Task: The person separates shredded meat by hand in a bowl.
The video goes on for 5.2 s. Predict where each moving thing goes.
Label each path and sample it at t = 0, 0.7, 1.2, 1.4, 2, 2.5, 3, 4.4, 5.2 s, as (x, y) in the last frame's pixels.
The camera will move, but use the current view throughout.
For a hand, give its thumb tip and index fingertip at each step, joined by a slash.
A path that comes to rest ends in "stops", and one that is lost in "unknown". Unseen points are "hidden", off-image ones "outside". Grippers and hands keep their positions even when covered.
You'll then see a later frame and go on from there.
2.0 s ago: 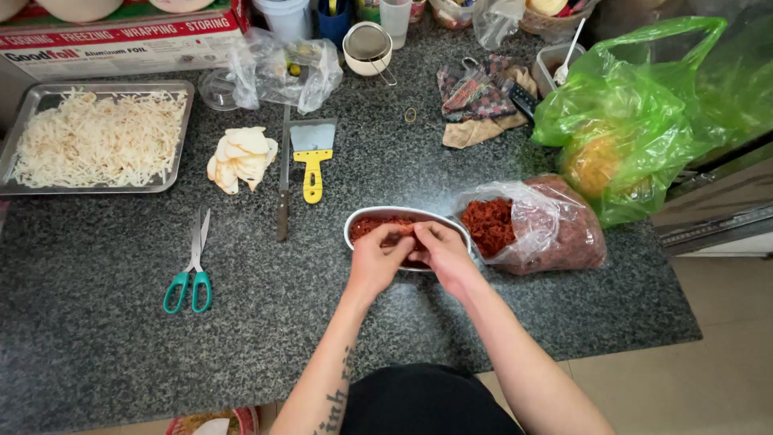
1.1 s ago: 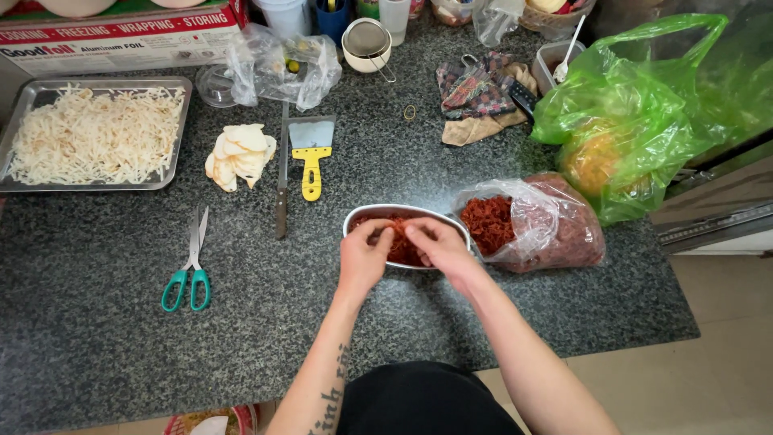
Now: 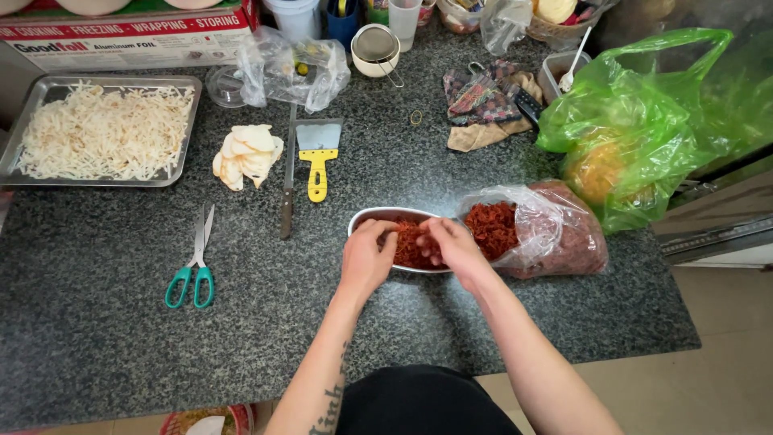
left hand: (394, 238)/(397, 231) (396, 240)/(401, 232) (407, 238)/(415, 232) (399, 234)/(407, 226) (398, 231)/(404, 222) (406, 239)/(406, 236) (397, 237)/(393, 241) (400, 235)/(401, 230) (394, 228)/(398, 227)
right hand: (433, 221)/(421, 227) (434, 228)/(421, 223) (422, 239)/(412, 225) (429, 235)/(413, 226) (408, 236)/(406, 238) (414, 237)/(409, 240) (420, 246)/(416, 232) (410, 237)/(405, 236) (413, 234)/(407, 236)

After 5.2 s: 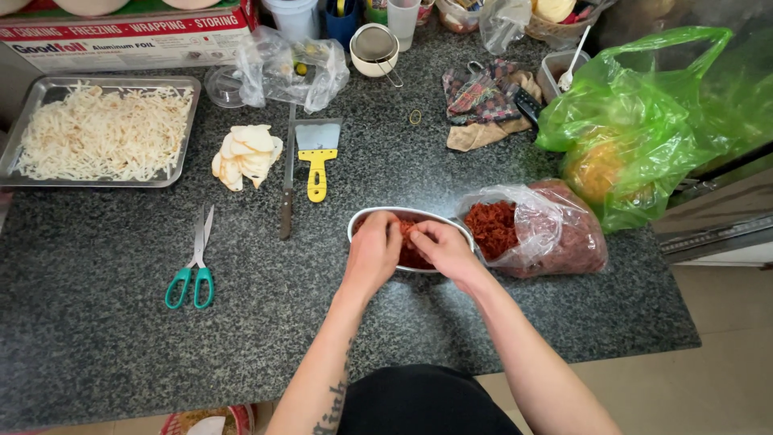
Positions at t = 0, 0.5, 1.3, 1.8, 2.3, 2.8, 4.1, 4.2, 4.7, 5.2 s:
left hand: (395, 227)/(398, 227) (407, 235)/(408, 229) (394, 228)/(397, 226) (390, 227)/(397, 224) (407, 234)/(406, 229) (406, 240)/(403, 240) (411, 238)/(409, 235) (410, 237)/(410, 234) (393, 228)/(398, 228) (414, 233)/(414, 226)
right hand: (414, 234)/(407, 235) (417, 229)/(414, 229) (412, 235)/(406, 238) (410, 241)/(405, 227) (417, 232)/(413, 229) (413, 244)/(410, 236) (421, 232)/(417, 228) (420, 236)/(417, 230) (426, 232)/(424, 231) (419, 235)/(416, 232)

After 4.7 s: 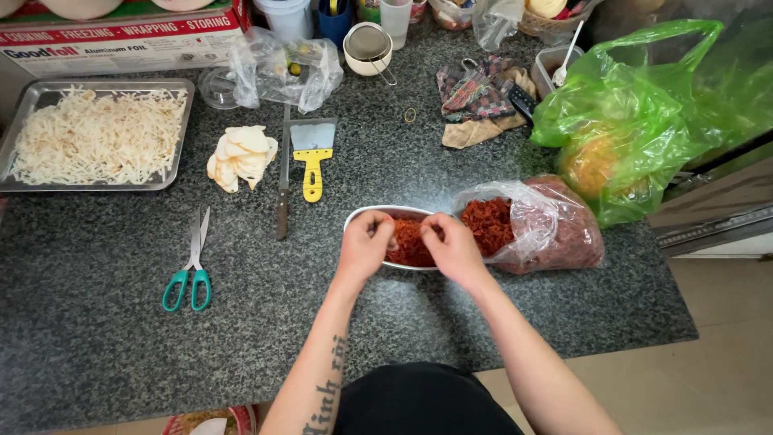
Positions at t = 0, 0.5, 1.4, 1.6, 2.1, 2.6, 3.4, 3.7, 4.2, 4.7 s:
left hand: (390, 227)/(395, 227) (410, 231)/(410, 225) (391, 227)/(393, 231) (391, 238)/(390, 231) (417, 246)/(414, 227) (398, 228)/(402, 227) (397, 232)/(401, 226) (387, 230)/(390, 225) stops
right hand: (423, 231)/(421, 229) (416, 233)/(413, 231) (427, 231)/(426, 231) (424, 231)/(424, 231) (425, 224)/(412, 214) (423, 229)/(407, 217) (414, 228)/(413, 226) (427, 222)/(421, 221) (413, 234)/(406, 225) (424, 226)/(418, 219)

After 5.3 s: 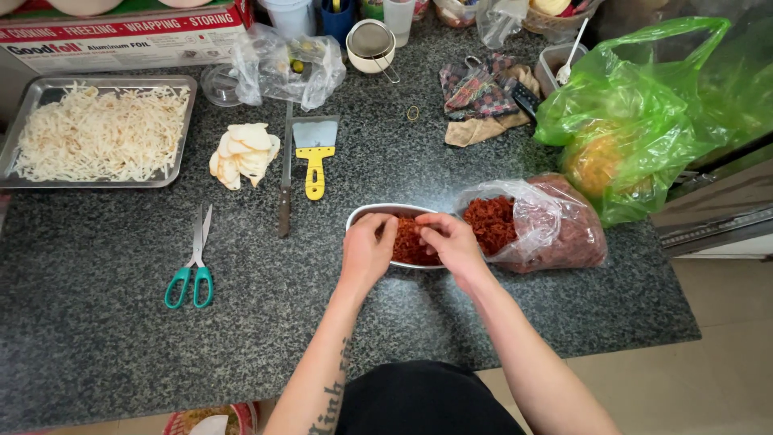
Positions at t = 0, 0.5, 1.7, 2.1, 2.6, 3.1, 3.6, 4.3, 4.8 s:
left hand: (392, 224)/(396, 223) (408, 237)/(408, 229) (406, 234)/(409, 229) (395, 235)/(393, 235) (404, 231)/(400, 237) (405, 234)/(406, 229) (393, 232)/(393, 228) (410, 253)/(422, 245) (412, 244)/(415, 228)
right hand: (422, 231)/(417, 219) (416, 233)/(412, 217) (414, 229)/(409, 232) (417, 228)/(410, 232) (426, 223)/(416, 223) (418, 226)/(412, 228) (419, 228)/(412, 236) (448, 236)/(433, 218) (428, 226)/(419, 218)

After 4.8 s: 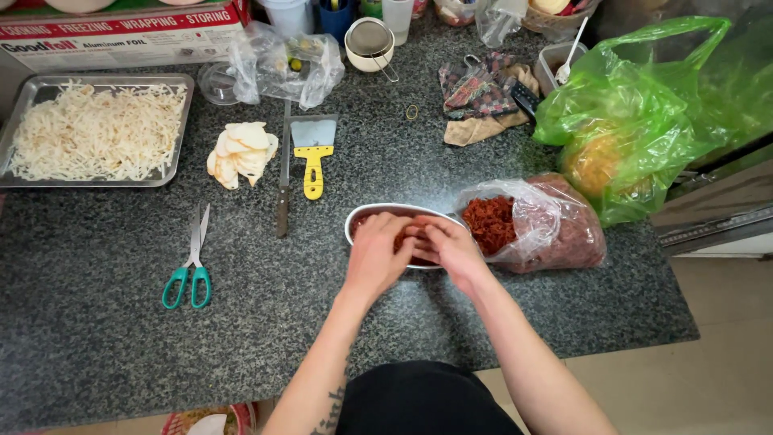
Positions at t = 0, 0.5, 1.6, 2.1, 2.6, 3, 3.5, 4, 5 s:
left hand: (411, 243)/(414, 227) (410, 233)/(410, 232) (409, 235)/(406, 232) (392, 233)/(387, 228) (411, 235)/(407, 230) (406, 235)/(400, 228) (396, 221)/(397, 218) (407, 230)/(407, 227) (412, 240)/(409, 236)
right hand: (427, 226)/(418, 218) (419, 230)/(416, 224) (414, 232)/(413, 231) (426, 230)/(417, 232) (417, 233)/(415, 231) (422, 231)/(419, 227) (418, 238)/(417, 229) (419, 232)/(414, 228) (421, 235)/(416, 237)

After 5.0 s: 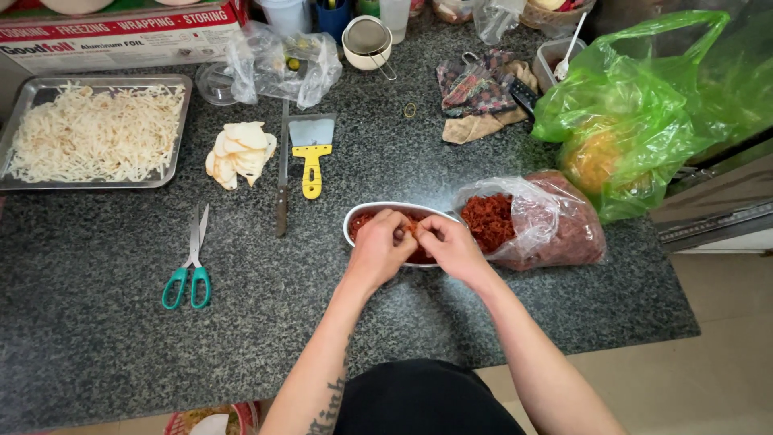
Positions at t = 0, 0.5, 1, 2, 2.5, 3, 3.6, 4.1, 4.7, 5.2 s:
left hand: (411, 239)/(408, 235) (403, 233)/(403, 229) (413, 236)/(411, 234) (400, 232)/(397, 231) (413, 234)/(414, 230) (405, 238)/(399, 238) (392, 238)/(391, 234) (386, 229)/(390, 223) (388, 225)/(391, 222) (366, 200)/(363, 188)
right hand: (420, 234)/(415, 236) (420, 230)/(423, 230) (416, 237)/(418, 231) (422, 231)/(418, 233) (420, 234)/(419, 235) (424, 228)/(420, 232) (431, 235)/(433, 232) (428, 230)/(419, 222) (433, 222)/(427, 217) (501, 180)/(491, 172)

